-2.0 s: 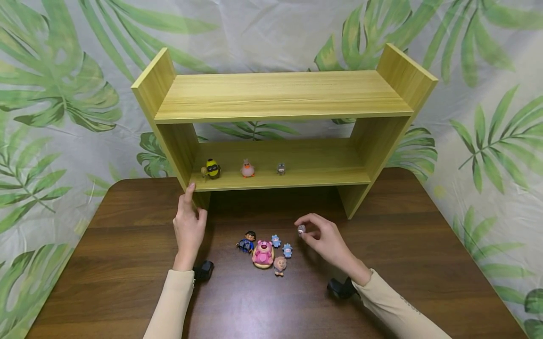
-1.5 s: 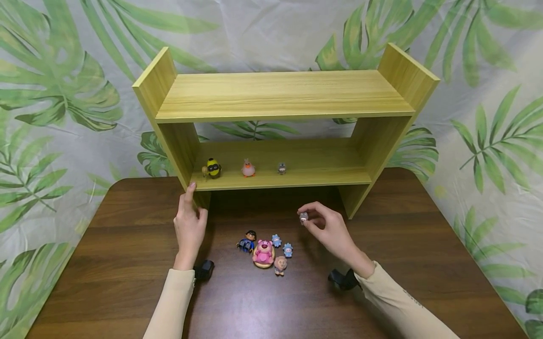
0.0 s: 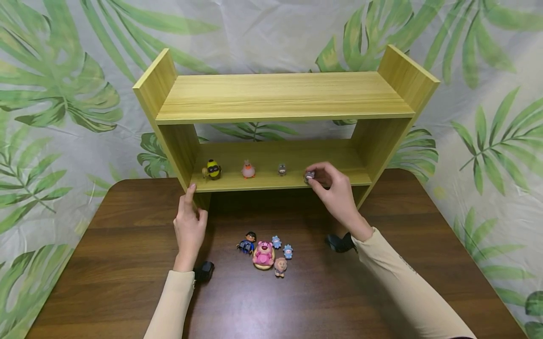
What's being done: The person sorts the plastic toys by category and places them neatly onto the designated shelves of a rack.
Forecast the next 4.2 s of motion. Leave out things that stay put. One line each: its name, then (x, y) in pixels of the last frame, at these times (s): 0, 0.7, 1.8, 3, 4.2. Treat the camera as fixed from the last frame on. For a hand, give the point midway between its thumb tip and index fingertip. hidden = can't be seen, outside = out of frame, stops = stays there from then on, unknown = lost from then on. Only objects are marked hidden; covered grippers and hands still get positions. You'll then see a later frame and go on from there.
right hand: (310, 176) (309, 168) (317, 167) (308, 219) (283, 262)

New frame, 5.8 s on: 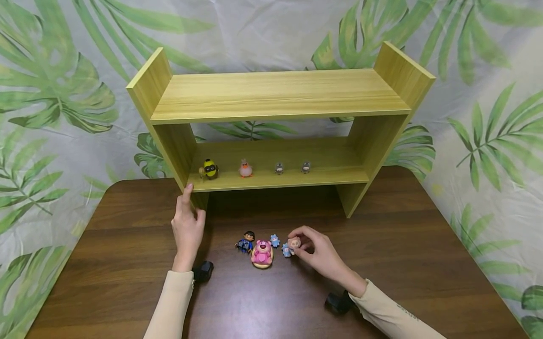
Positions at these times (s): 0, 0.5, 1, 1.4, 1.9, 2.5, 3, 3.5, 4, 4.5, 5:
beige round-headed figurine: (294, 244) (301, 232) (310, 220) (318, 209) (325, 198) (328, 187) (332, 175) (335, 168) (337, 165) stops
right hand: (294, 243) (302, 230) (310, 218) (318, 207) (325, 196) (329, 185) (333, 173) (337, 167) (339, 163) (341, 163) (349, 167)

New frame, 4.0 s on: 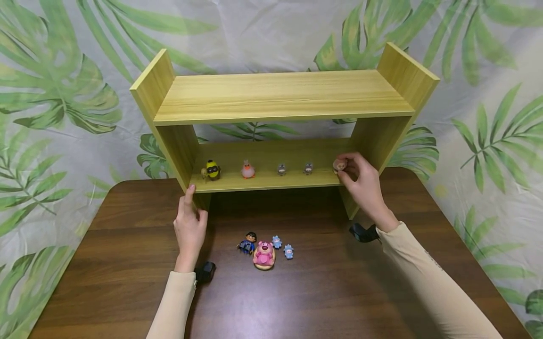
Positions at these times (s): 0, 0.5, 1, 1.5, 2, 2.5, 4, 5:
right hand: (341, 164) (344, 164) (351, 168) (340, 192) (322, 217) (304, 235) (289, 249) (290, 253)

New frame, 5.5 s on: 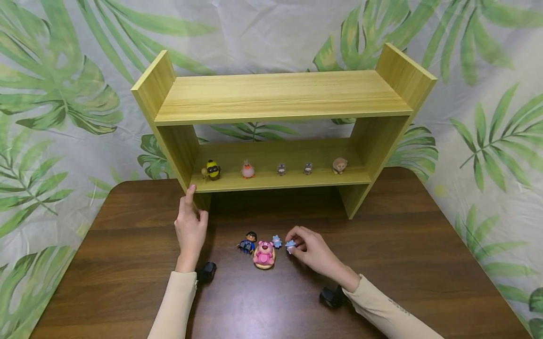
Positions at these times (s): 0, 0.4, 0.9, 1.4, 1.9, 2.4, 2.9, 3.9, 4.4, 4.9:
light blue figurine: (290, 246) (289, 234) (287, 223) (282, 208) (274, 196) (269, 184) (261, 174) (245, 151) (228, 129) (218, 107)
right hand: (291, 244) (290, 234) (288, 222) (282, 207) (274, 196) (269, 184) (262, 174) (246, 151) (229, 130) (219, 108)

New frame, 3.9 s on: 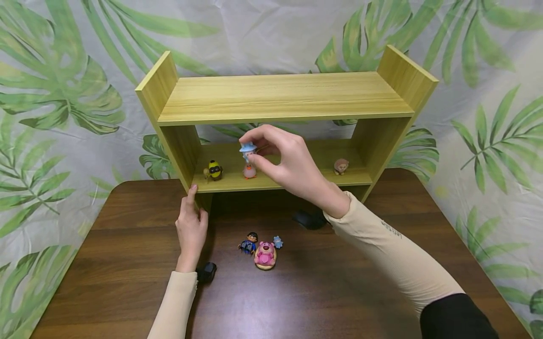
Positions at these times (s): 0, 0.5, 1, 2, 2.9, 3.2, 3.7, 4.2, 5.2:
light blue figurine: (248, 151) (232, 129) (221, 108) (207, 91) (209, 97) stops
right hand: (248, 151) (232, 130) (222, 109) (209, 91) (224, 91) (236, 90) (254, 104) (269, 121) (280, 180)

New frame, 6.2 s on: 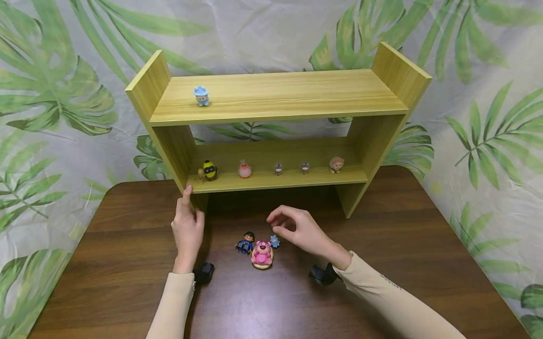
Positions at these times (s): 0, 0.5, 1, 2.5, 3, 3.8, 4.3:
pink bear toy: (262, 255) (262, 255) (262, 255) (262, 259) (263, 252) (267, 236) (270, 216)
right hand: (275, 224) (270, 241) (267, 252) (263, 257) (265, 251) (267, 235) (271, 216)

